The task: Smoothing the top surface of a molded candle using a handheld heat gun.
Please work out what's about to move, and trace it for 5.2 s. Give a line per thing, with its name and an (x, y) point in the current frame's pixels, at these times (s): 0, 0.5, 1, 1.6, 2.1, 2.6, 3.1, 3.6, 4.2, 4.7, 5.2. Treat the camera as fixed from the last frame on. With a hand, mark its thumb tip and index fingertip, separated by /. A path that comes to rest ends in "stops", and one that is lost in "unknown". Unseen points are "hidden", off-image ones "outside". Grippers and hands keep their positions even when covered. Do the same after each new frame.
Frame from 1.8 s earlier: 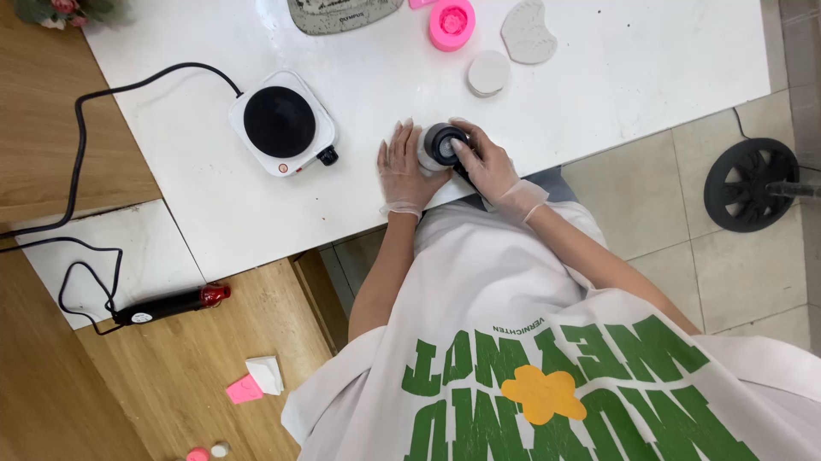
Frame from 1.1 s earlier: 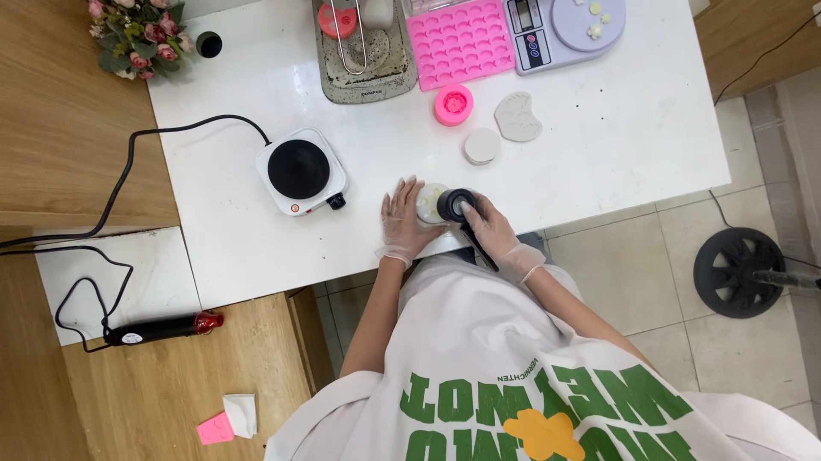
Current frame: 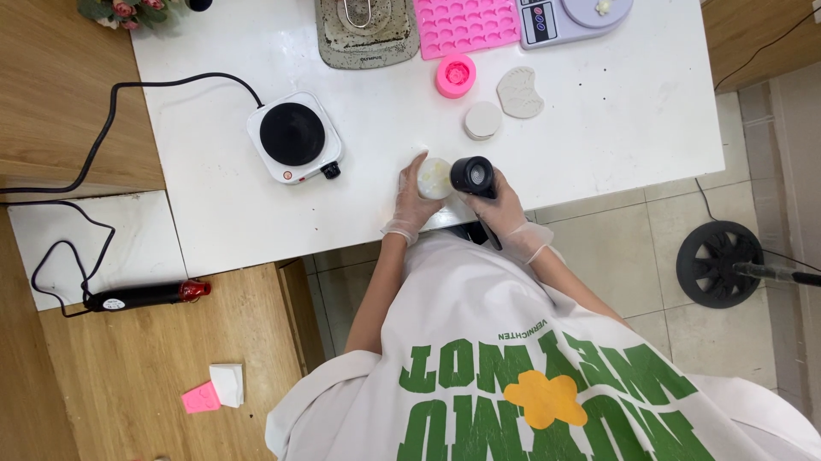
black handheld heat gun: (476, 179) (491, 172) (482, 185) (447, 178) (442, 188) (444, 190) (440, 170) (427, 155) (425, 151) (430, 151) (421, 147)
round white molded candle: (435, 178) (440, 167) (455, 160) (427, 156) (427, 158) (421, 164) (406, 153) (407, 129) (413, 139) stops
left hand: (445, 203)/(427, 153) (452, 192)/(430, 140) (468, 191)/(453, 132) (453, 197)/(425, 137) (447, 191)/(419, 134) (441, 181)/(408, 140) (424, 169)/(393, 133) (419, 154)/(392, 114) stops
right hand: (455, 197)/(479, 167) (465, 188)/(497, 150) (460, 207)/(487, 152) (437, 209)/(451, 151) (434, 218)/(445, 163) (435, 218)/(447, 167) (427, 193)/(447, 152) (411, 175)/(438, 137) (414, 169)/(435, 128) (419, 170)/(440, 131) (415, 171)/(433, 123)

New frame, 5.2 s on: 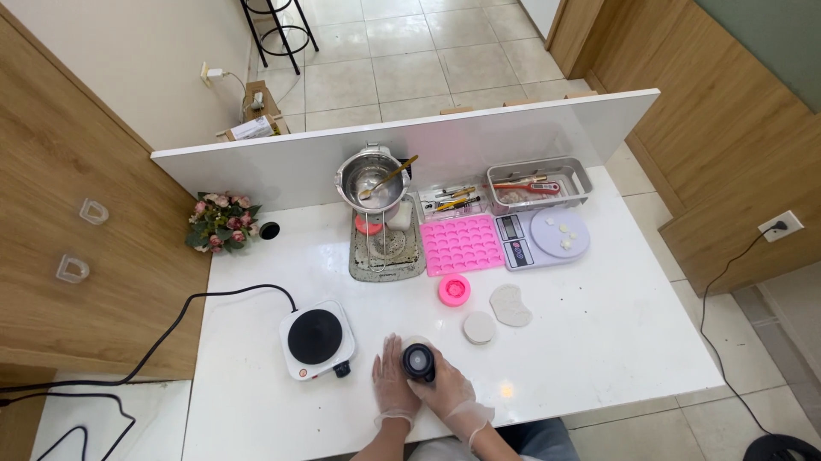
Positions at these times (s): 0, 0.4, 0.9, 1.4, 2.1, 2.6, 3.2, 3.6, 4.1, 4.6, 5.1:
black handheld heat gun: (419, 364) (422, 331) (410, 387) (447, 358) (443, 342) (426, 357) (433, 378) (450, 358) (413, 340) (424, 336) (426, 318)
round white molded candle: (416, 344) (416, 344) (416, 344) (416, 344) (416, 344) (416, 344) (413, 373) (406, 338) (401, 313) stops
left hand: (417, 371)/(398, 338) (431, 376)/(396, 343) (414, 373)/(392, 345) (435, 380)/(396, 349) (434, 385)/(395, 351) (435, 394)/(400, 356) (429, 391)/(403, 359) (429, 348)/(392, 325) (417, 350)/(380, 312) (414, 344)/(383, 316) (413, 340)/(386, 309)
right hand: (414, 386)/(429, 343) (417, 348)/(431, 316) (401, 411)/(411, 372) (440, 381)/(454, 344) (425, 356)/(450, 335) (413, 374)/(433, 347) (417, 401)/(438, 369) (430, 376)/(455, 348) (402, 362)/(421, 330) (408, 354)/(431, 333) (403, 334)/(433, 317)

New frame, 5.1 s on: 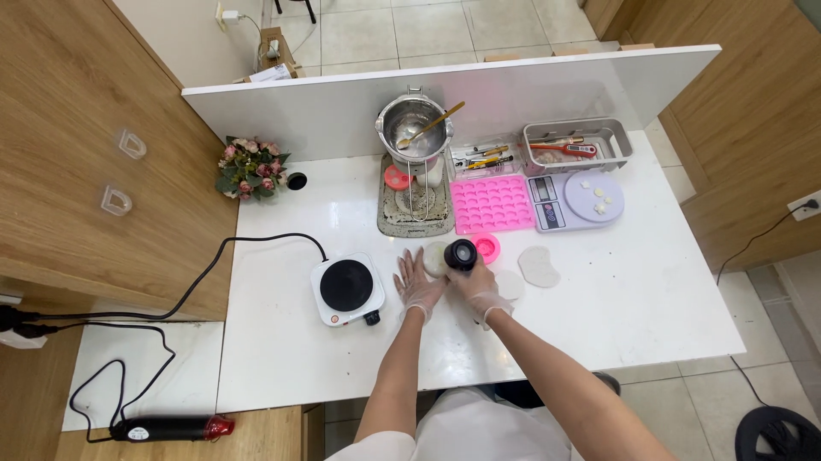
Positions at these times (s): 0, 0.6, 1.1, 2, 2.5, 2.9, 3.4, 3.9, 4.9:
black handheld heat gun: (462, 256) (439, 260) (442, 260) (444, 259) (436, 261) (437, 263) (433, 262) (431, 269) (435, 273)
left hand: (448, 276)/(421, 247) (436, 282)/(418, 249) (430, 286)/(419, 242) (435, 287)/(419, 242) (437, 287)/(418, 246) (434, 287)/(416, 243) (437, 287)/(417, 248) (438, 284)/(420, 250) (444, 293)/(424, 254)
right hand: (440, 269)/(466, 256) (429, 276)/(445, 256) (436, 278)/(456, 240) (436, 276)/(464, 244) (435, 281)/(449, 239) (432, 279)/(453, 244) (435, 283)/(445, 243) (433, 289)/(442, 250) (441, 292)/(450, 253)

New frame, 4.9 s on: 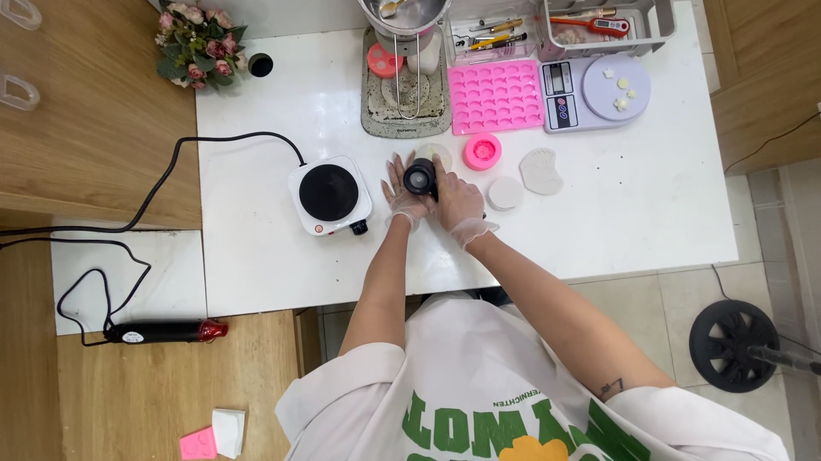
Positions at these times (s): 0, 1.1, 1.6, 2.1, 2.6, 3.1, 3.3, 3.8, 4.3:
black handheld heat gun: (421, 179) (455, 170) (459, 172) (459, 177) (466, 171) (470, 180) (472, 178) (476, 183) (473, 189)
round white molded candle: (434, 158) (434, 158) (434, 158) (434, 158) (434, 158) (434, 158) (422, 155) (422, 163) (417, 173)
left hand: (430, 200)/(409, 155) (447, 184)/(410, 152) (448, 186)/(410, 151) (445, 179)/(408, 151) (443, 178)/(405, 155) (441, 191)/(405, 141) (424, 186)/(426, 128) (423, 188)/(426, 136) (432, 195)/(401, 147)
right hand: (426, 200)/(439, 156) (438, 168)/(447, 181) (450, 165)/(455, 187) (450, 171)/(454, 189) (447, 169)/(459, 178) (460, 180)/(460, 197) (462, 178)/(463, 196) (466, 184)/(466, 200) (463, 190)/(464, 205)

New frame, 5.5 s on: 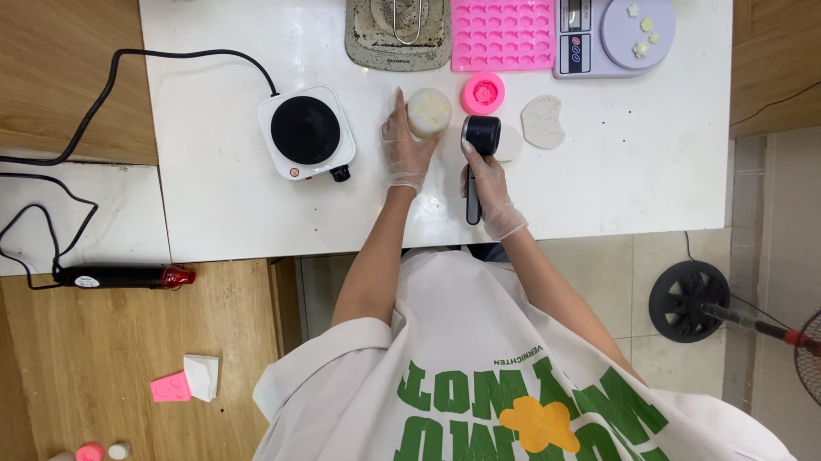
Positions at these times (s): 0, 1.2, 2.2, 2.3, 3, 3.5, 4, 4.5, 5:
black handheld heat gun: (480, 145) (460, 143) (475, 142) (475, 141) (479, 146) (476, 144) (468, 133) stops
left hand: (442, 134)/(401, 88) (441, 154)/(400, 112) (458, 138)/(414, 89) (461, 138)/(414, 91) (441, 149)/(436, 78) (446, 143)/(411, 85) (448, 140)/(402, 92) (441, 141)/(404, 97) (441, 137)/(404, 101)
right hand: (464, 144)/(469, 165) (435, 154)/(446, 153) (455, 148)/(457, 145) (455, 146)/(460, 145) (461, 149)/(464, 149) (455, 146)/(461, 148) (443, 145)/(453, 147) (432, 151)/(441, 149) (434, 147)/(444, 148)

